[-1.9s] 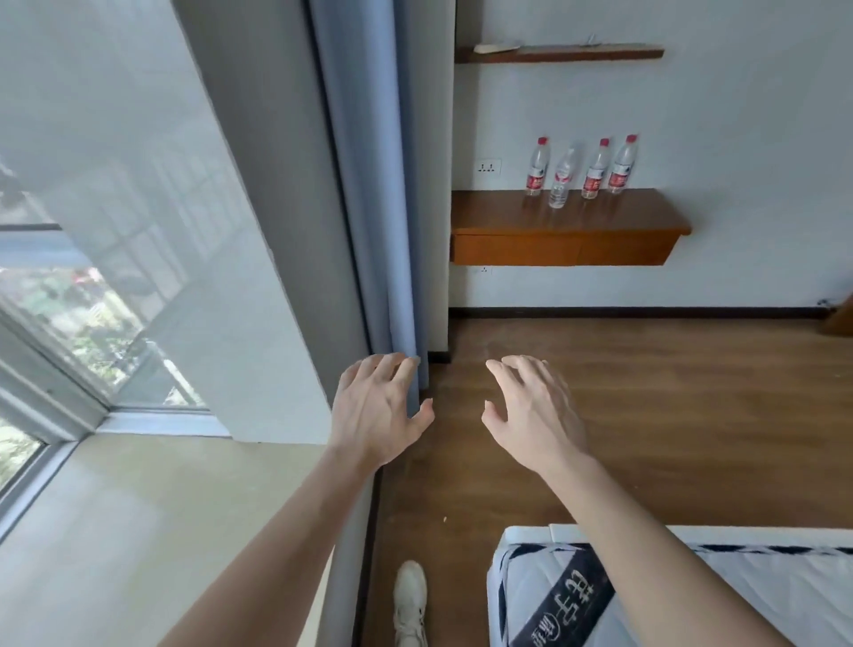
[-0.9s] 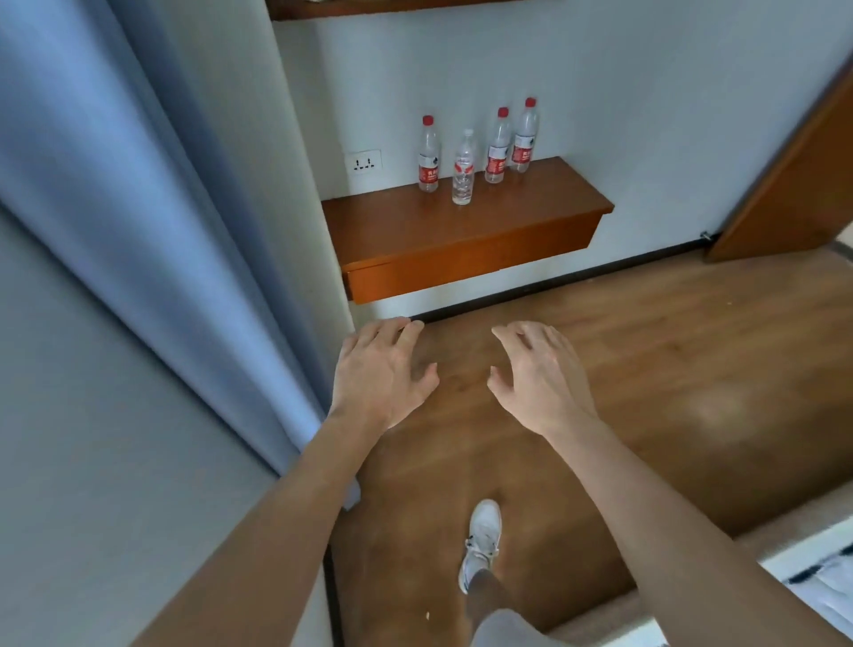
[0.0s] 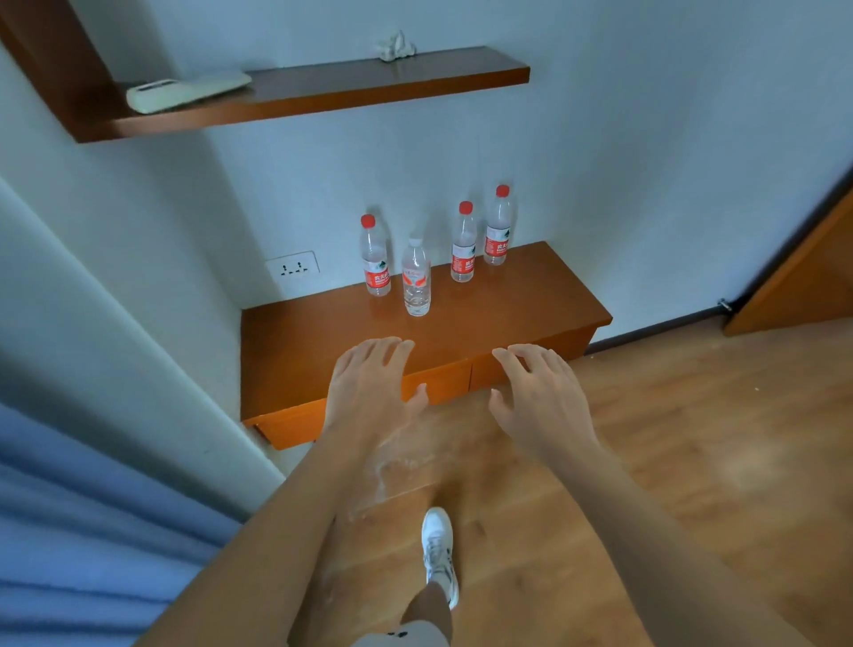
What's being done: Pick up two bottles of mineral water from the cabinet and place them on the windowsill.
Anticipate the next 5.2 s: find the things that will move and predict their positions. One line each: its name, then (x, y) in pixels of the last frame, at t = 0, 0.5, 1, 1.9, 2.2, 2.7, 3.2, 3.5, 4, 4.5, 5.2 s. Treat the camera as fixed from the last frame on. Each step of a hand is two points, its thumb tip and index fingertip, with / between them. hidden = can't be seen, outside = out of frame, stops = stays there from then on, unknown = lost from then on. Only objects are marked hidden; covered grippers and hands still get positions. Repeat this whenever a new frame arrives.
clear water bottle with white cap and red-white label: (416, 276) (416, 276) (416, 276) (413, 272) (417, 251) (409, 220) (352, 245) (306, 302) (360, 541) outside hidden
water bottle with red cap and red label: (464, 243) (464, 243) (464, 243) (459, 244) (458, 237) (463, 209) (405, 220) (347, 257) (330, 426) outside hidden
left hand: (425, 381)/(409, 340) (414, 280)/(397, 256) (421, 280)/(393, 261) (436, 275)/(410, 265) (437, 246)/(410, 242) (429, 211)/(405, 208) (377, 228)/(348, 231) (329, 276)/(306, 289) (361, 481)/(326, 519) outside unknown
right hand: (487, 392)/(497, 352) (469, 283)/(475, 260) (478, 262)/(485, 246) (448, 255)/(457, 235) (445, 242)/(457, 225) (447, 218)/(460, 196) (387, 231)/(394, 205) (338, 278)/(329, 240) (357, 454)/(303, 438) outside unknown

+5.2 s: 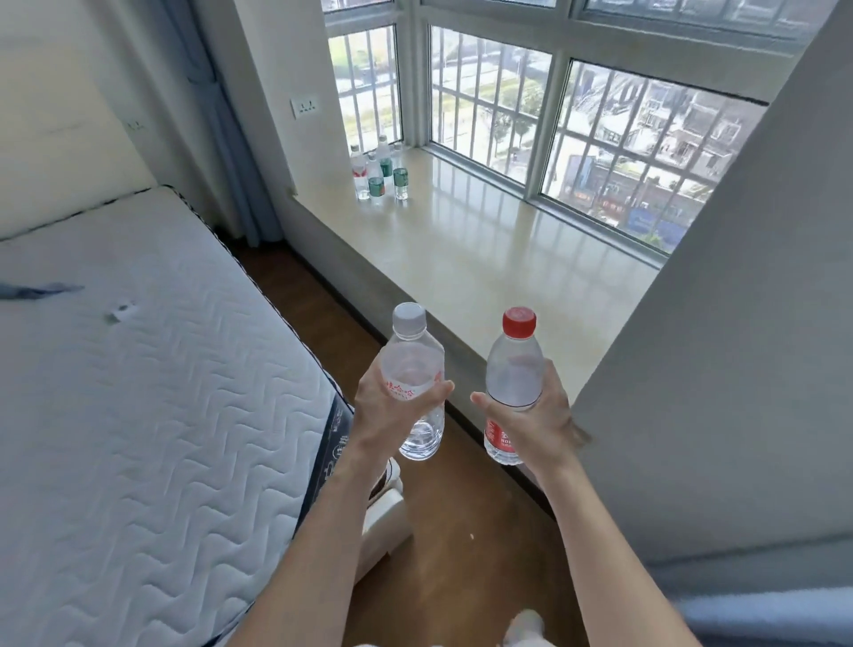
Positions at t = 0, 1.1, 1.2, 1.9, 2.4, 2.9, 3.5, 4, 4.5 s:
clear water bottle with white cap and red-white label: (414, 380) (355, 214) (342, 209) (246, 148) (253, 119) (312, 83) (382, 92) (407, 137) (424, 178)
water bottle with red cap and red label: (513, 386) (414, 204) (400, 200) (299, 142) (298, 119) (355, 94) (414, 112) (429, 150) (446, 193)
left hand: (451, 386)/(416, 353) (375, 213)/(348, 205) (362, 211)/(339, 201) (266, 150)/(246, 144) (271, 125)/(252, 115) (326, 94)/(318, 85) (389, 103)/(390, 97) (410, 143)/(413, 142) (426, 186)/(429, 181)
right hand: (472, 397)/(510, 364) (398, 217)/(409, 202) (385, 211)/(396, 198) (282, 149)/(294, 137) (283, 126)/(294, 115) (340, 97)/(355, 92) (398, 115)/(414, 111) (414, 151)/(430, 149) (432, 192)/(449, 191)

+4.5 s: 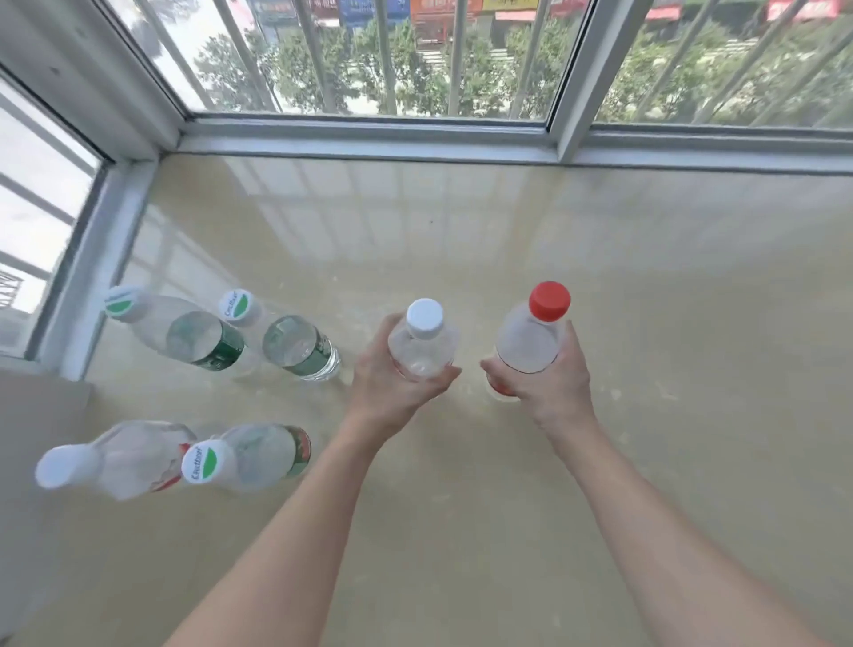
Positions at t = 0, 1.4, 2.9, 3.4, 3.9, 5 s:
clear water bottle with white cap and red-white label: (422, 343) (429, 372) (429, 372) (429, 372) hidden hidden
water bottle with red cap and red label: (528, 341) (515, 364) (515, 364) (515, 364) hidden hidden
left hand: (460, 369)/(426, 325) (443, 394)/(390, 303) unknown
right hand: (481, 364)/(523, 325) (500, 408)/(531, 358) unknown

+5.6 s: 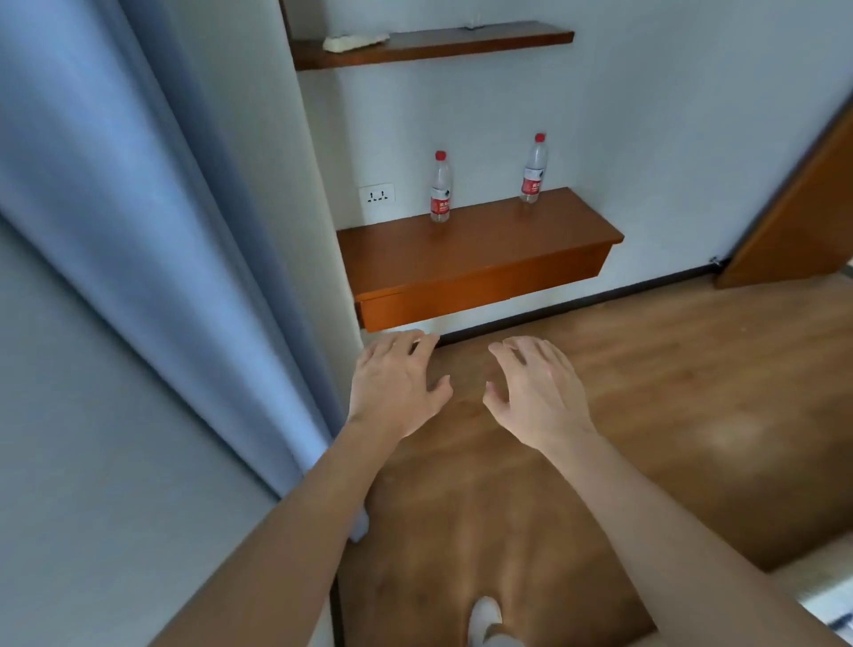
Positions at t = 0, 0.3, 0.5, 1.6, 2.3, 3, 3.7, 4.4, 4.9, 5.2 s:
water bottle with red cap and red label: (441, 187) (441, 187) (441, 187) (441, 187) (441, 187) (439, 182) (476, 159) (459, 150) (444, 202) (493, 254)
water bottle with red cap and red label: (534, 168) (534, 168) (534, 168) (534, 168) (534, 168) (533, 170) (535, 141) (495, 137) (455, 164) (464, 209)
left hand: (452, 372)/(435, 331) (488, 306)/(476, 275) (510, 252)/(497, 227) (526, 154)/(515, 142) (475, 194)/(455, 191) (456, 179)/(429, 179) (490, 156)/(471, 149) (478, 138)/(449, 146) (459, 180)/(431, 197) (496, 227)/(484, 246)
right hand: (483, 389)/(493, 351) (511, 318)/(521, 290) (532, 264)/(539, 241) (537, 171)/(542, 159) (530, 181)/(532, 174) (521, 177)/(537, 167) (522, 147)/(533, 134) (484, 150)/(490, 134) (456, 185)/(441, 166) (477, 232)/(447, 222)

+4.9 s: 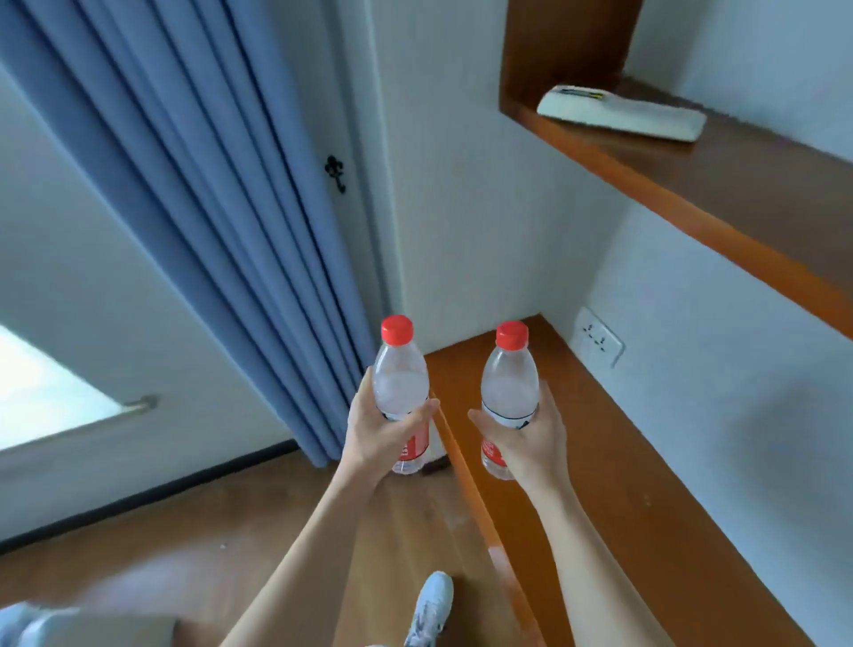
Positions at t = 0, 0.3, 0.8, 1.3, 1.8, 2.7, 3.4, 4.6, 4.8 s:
water bottle with red cap and red label: (403, 394) (225, 470) outside outside outside outside outside outside outside
water bottle with red cap and red label: (508, 399) (337, 417) (84, 474) outside outside outside outside outside outside
left hand: (437, 406)/(406, 370) (262, 466)/(224, 446) outside outside outside outside outside outside outside
right hand: (470, 414)/(509, 377) (309, 450)/(333, 399) (70, 520)/(96, 461) outside outside outside outside outside outside

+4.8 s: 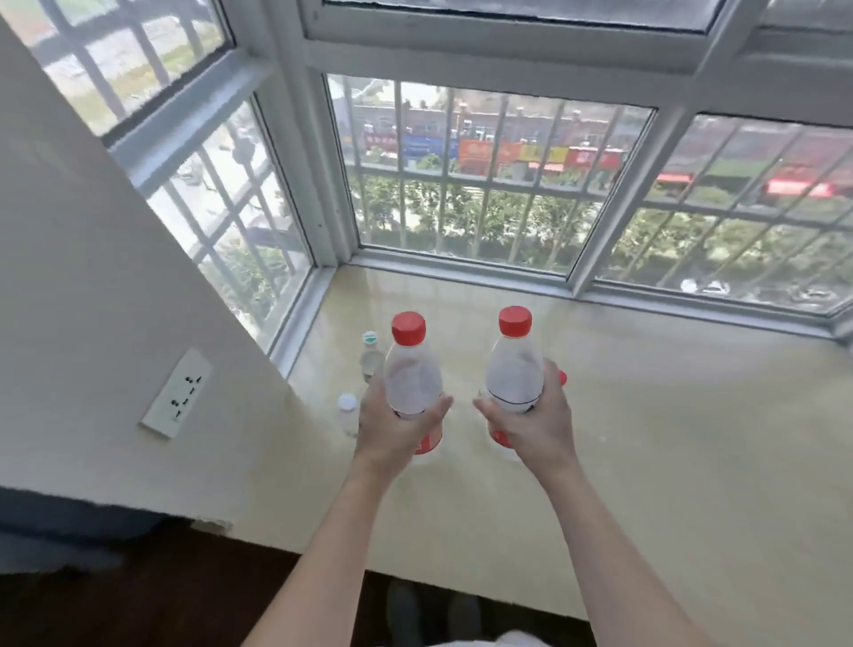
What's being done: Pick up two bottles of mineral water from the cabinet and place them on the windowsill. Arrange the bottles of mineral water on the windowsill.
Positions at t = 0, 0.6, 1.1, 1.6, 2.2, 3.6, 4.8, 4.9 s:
water bottle with red cap and red label: (413, 383) (482, 426) (483, 425) (483, 440) (489, 438) stops
water bottle with red cap and red label: (513, 378) (559, 442) (545, 440) (540, 446) (539, 445) (540, 439) (546, 444) (547, 445)
left hand: (449, 405)/(421, 366) (508, 448)/(482, 423) (501, 449)/(485, 423) (505, 460)/(483, 432) (502, 451)/(489, 415) (503, 436)/(495, 414) (503, 443)/(498, 415) (503, 445)/(499, 415)
right hand: (476, 404)/(511, 371) (530, 459)/(553, 441) (516, 446)/(545, 431) (510, 457)/(540, 440) (531, 462)/(556, 414) (527, 443)/(543, 423) (536, 452)/(547, 428) (537, 453)/(547, 428)

